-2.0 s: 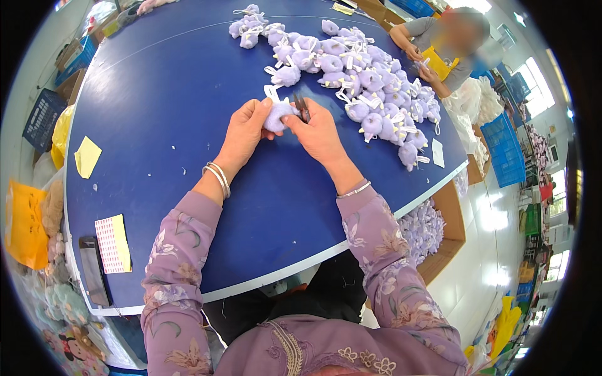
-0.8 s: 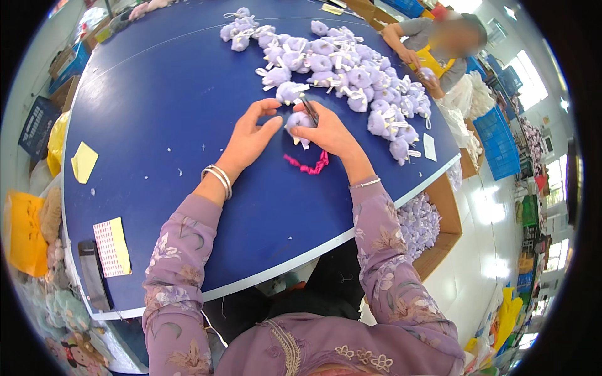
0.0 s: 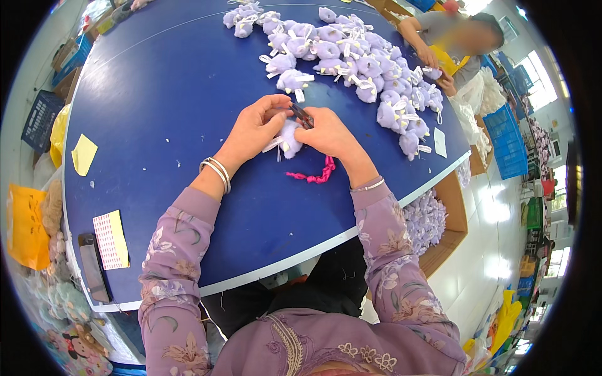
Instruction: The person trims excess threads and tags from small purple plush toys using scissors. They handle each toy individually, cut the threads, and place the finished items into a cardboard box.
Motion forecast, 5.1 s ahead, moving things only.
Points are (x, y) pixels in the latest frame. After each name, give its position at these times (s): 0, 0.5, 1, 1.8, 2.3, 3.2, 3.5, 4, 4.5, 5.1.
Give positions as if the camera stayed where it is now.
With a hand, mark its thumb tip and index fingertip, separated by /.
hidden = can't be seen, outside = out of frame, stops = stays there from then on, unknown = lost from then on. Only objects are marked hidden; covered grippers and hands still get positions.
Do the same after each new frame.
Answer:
small purple plush toy: (290, 137) (535, 187) hidden hidden hidden hidden hidden hidden hidden hidden
small purple plush toy: (293, 81) (293, 81) (283, 114) (285, 122) (283, 113) (284, 109) (290, 113) (288, 110) (281, 112) (282, 116)
black thread snips with pink cord: (303, 116) (329, 91) (317, 92) (308, 99) (317, 88) (305, 103) (312, 98) (324, 100) (308, 112) (307, 113)
left hand: (284, 114)/(289, 102) (270, 96)/(276, 91) (294, 128)/(291, 92) (278, 101)/(289, 121) (269, 96)/(277, 103) (296, 127)/(289, 89) (297, 123)/(290, 97) (290, 122)/(288, 99) (292, 124)/(289, 102) (293, 128)/(290, 107)
right hand: (298, 131)/(303, 129) (307, 96)/(320, 97) (300, 99)/(303, 109) (288, 104)/(294, 111) (296, 94)/(301, 107) (286, 112)/(286, 104) (297, 100)/(296, 101) (306, 99)/(310, 100) (293, 118)/(293, 109) (295, 113)/(299, 111)

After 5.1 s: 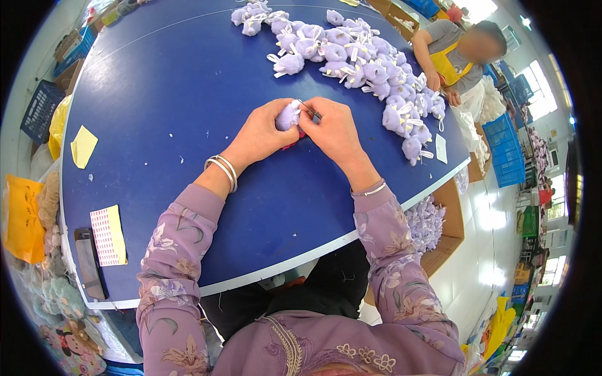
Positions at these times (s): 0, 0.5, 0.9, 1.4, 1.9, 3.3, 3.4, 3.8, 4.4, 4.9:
small purple plush toy: (289, 116) (291, 111) (288, 112) (285, 114) (287, 113) (283, 104) (283, 103) (284, 104) (287, 105) (289, 107)
left hand: (300, 128)/(297, 107) (292, 109)/(297, 96) (287, 103)/(295, 95) (280, 109)/(294, 100) (284, 103)/(295, 97) (278, 104)/(289, 91) (277, 105)/(288, 90) (279, 106)/(288, 91) (283, 106)/(293, 95) (285, 106)/(296, 95)

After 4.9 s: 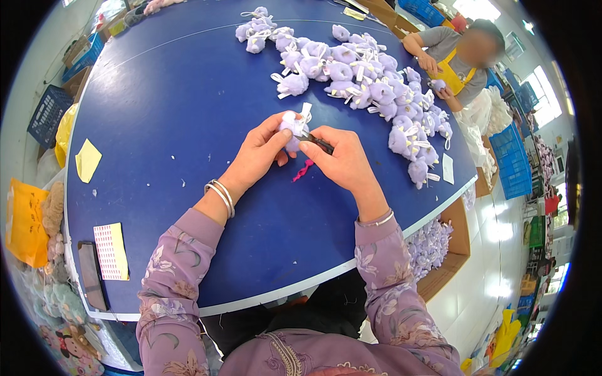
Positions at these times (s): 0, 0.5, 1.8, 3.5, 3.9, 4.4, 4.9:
small purple plush toy: (293, 131) (292, 129) (293, 129) (294, 131) (290, 128) (294, 131) (299, 142)
black thread snips with pink cord: (318, 143) (319, 141) (318, 142) (314, 140) (328, 144) (327, 133) (330, 129)
left hand: (288, 130)/(300, 118) (288, 130)/(299, 118) (291, 132)/(299, 118) (292, 133)/(299, 121) (286, 127)/(294, 116) (289, 139)/(300, 119) (296, 148)/(308, 128)
right hand: (305, 145)/(312, 145) (306, 143)/(313, 146) (303, 140)/(307, 143) (312, 130)/(314, 154) (329, 127)/(318, 152) (311, 135)/(313, 128) (314, 128)/(316, 130)

